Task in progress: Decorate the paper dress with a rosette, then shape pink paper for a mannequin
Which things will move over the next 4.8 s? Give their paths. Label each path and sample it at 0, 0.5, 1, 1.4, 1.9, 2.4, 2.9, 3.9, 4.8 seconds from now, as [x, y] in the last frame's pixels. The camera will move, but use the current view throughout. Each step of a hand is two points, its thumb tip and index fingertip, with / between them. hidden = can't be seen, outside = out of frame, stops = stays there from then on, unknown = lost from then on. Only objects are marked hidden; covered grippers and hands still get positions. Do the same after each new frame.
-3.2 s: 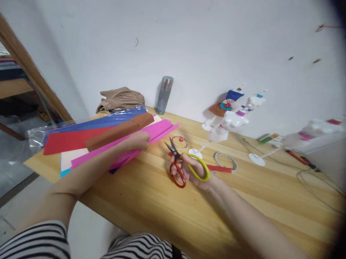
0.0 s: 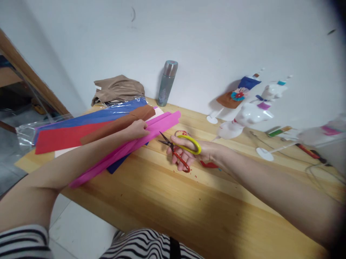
large pink crepe paper sheet: hidden [127, 143] [127, 143] [127, 143] [125, 144] [125, 145] [125, 145] [131, 146] [159, 91]
scissors with red and yellow handles: [173, 146] [171, 146] [172, 149] [175, 149] [172, 147] [171, 146] [173, 149] [189, 162] [221, 182]
right hand: [166, 135]/[169, 153] [162, 132]/[167, 152] [161, 139]/[168, 153] [160, 150]/[171, 155] [162, 136]/[170, 154] [159, 136]/[169, 153] [158, 144]/[168, 153] [182, 168]/[192, 179] [214, 197]/[199, 170]

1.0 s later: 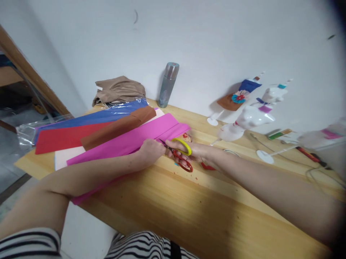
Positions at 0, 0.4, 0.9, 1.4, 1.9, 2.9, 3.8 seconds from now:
large pink crepe paper sheet: [127, 144] [128, 144] [125, 145] [126, 145] [125, 145] [131, 147] [161, 92]
scissors with red and yellow handles: [173, 150] [176, 151] [173, 148] [172, 147] [174, 150] [190, 164] [222, 184]
right hand: [161, 140]/[169, 154] [161, 152]/[172, 157] [163, 137]/[171, 155] [160, 137]/[170, 154] [159, 145]/[169, 154] [183, 170]/[192, 181] [215, 200]/[200, 172]

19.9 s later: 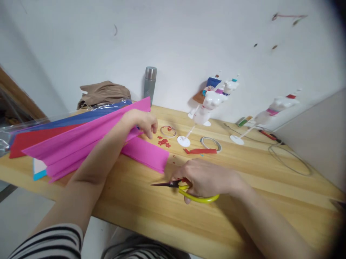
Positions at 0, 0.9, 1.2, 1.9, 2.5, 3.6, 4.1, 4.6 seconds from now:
large pink crepe paper sheet: [89, 140] [89, 140] [89, 140] [89, 141] [89, 142] [116, 154] stops
small pink paper rectangle: [146, 153] [157, 150] [183, 114] [208, 161] [219, 160] [222, 174] stops
left hand: [148, 137]/[152, 134] [147, 137]/[149, 139] [164, 125]/[155, 119] unknown
right hand: [185, 190]/[173, 189] [181, 193]/[179, 189] [175, 161]/[170, 149] [211, 162]/[211, 159] [221, 152]/[220, 153] [201, 165]/[193, 163] [201, 165]/[194, 164] [201, 164]/[196, 165]

